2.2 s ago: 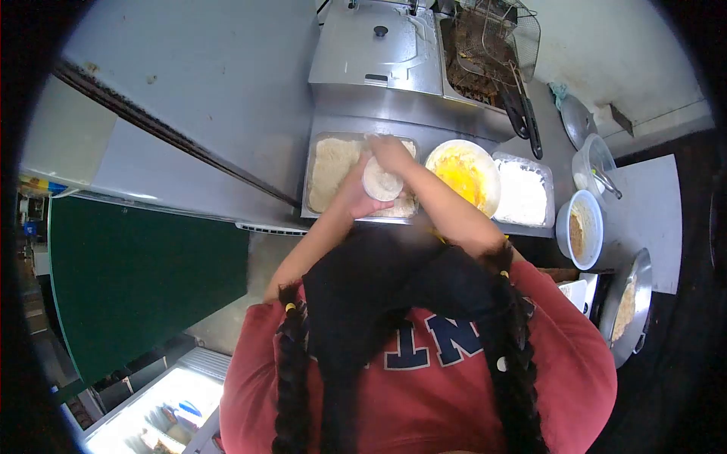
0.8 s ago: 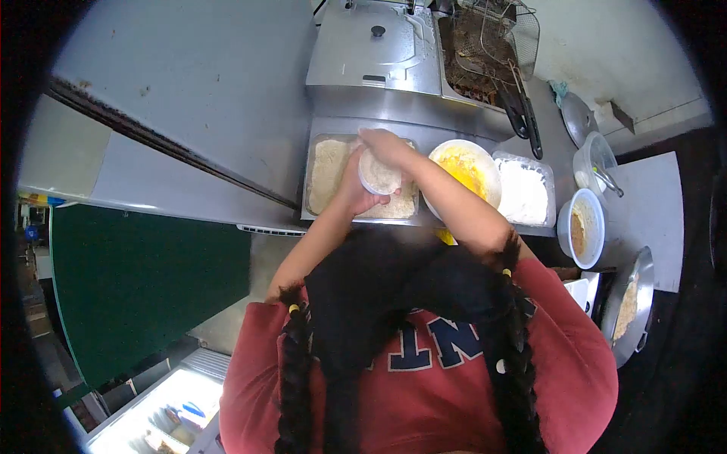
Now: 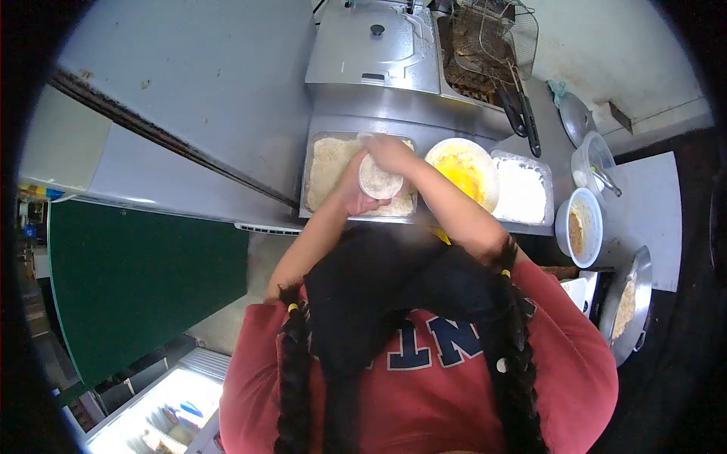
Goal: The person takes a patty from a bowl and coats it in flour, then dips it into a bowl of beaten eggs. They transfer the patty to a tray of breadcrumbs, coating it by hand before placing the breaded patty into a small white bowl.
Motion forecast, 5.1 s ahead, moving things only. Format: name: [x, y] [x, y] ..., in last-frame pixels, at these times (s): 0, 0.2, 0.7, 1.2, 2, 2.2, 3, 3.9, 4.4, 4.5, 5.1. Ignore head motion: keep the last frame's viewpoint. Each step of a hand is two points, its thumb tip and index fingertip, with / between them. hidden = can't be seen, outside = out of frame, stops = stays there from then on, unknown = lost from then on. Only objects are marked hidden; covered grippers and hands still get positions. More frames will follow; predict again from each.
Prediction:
round breaded patty: [381, 178] [377, 179] [385, 179] [384, 181] [386, 179] [384, 174] [382, 170] [368, 170] [367, 179] [369, 179] [371, 183]
left hand: [364, 142]/[396, 157] [365, 141]/[404, 157] [353, 146]/[401, 157] [354, 146]/[401, 161] [359, 142]/[405, 160] [351, 141]/[400, 156] [356, 139]/[397, 144] [349, 142]/[378, 127] [352, 149]/[377, 133] [355, 150]/[382, 135] [356, 152]/[384, 139]
right hand: [362, 140]/[365, 143] [367, 137]/[374, 145] [374, 131]/[377, 146] [368, 137]/[374, 146] [369, 132]/[375, 145] [371, 126]/[376, 142] [375, 125]/[379, 138] [343, 156]/[339, 124] [345, 152]/[343, 122] [348, 152]/[348, 124] [350, 155]/[349, 130]

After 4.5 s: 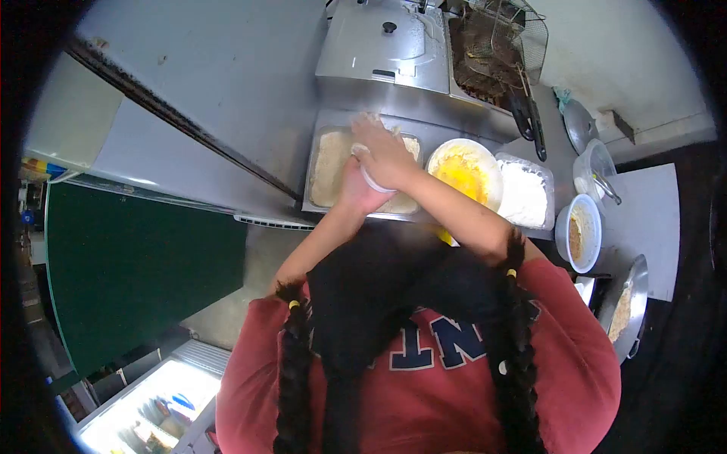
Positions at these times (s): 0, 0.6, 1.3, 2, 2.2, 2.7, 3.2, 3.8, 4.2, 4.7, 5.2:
round breaded patty: [377, 175] [379, 179] [383, 180] [387, 171] [398, 171] [413, 174] [395, 177] [387, 171] [391, 173] [389, 175] [386, 176]
left hand: [364, 144]/[392, 132] [365, 147]/[393, 136] [359, 143]/[396, 153] [363, 145]/[406, 149] [367, 142]/[413, 143] [386, 145]/[433, 151] [366, 138]/[417, 155] [360, 136]/[400, 148] [366, 137]/[409, 155] stops
right hand: [357, 147]/[358, 119] [359, 150]/[359, 124] [367, 135]/[366, 126] [363, 140]/[369, 140] [376, 139]/[381, 143] [391, 139]/[391, 141] [359, 132]/[368, 136] [375, 122]/[381, 137] [384, 125]/[390, 136] stops

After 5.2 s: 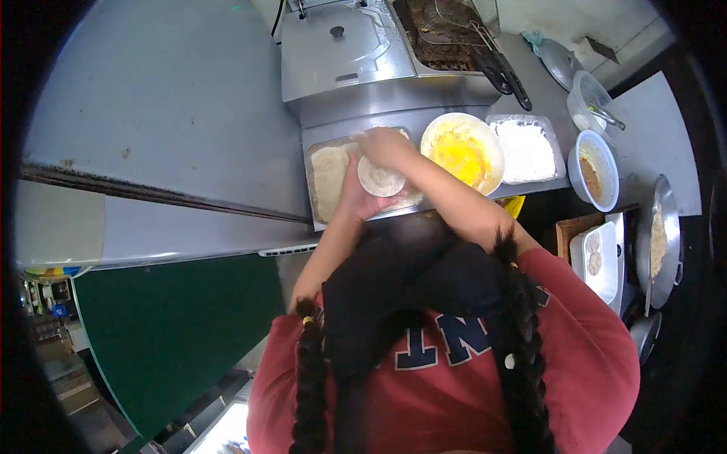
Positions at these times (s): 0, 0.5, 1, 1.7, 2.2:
round breaded patty: [381, 176] [375, 171] [379, 169] [378, 175] [366, 166]
left hand: [348, 147]/[393, 150] [350, 144]/[390, 142] [360, 138]/[395, 139] [357, 145]/[390, 145] [341, 143]/[360, 150]
right hand: [359, 132]/[369, 137] [352, 145]/[358, 142] [355, 135]/[354, 119] [345, 151]/[342, 132] [373, 150]/[367, 148]

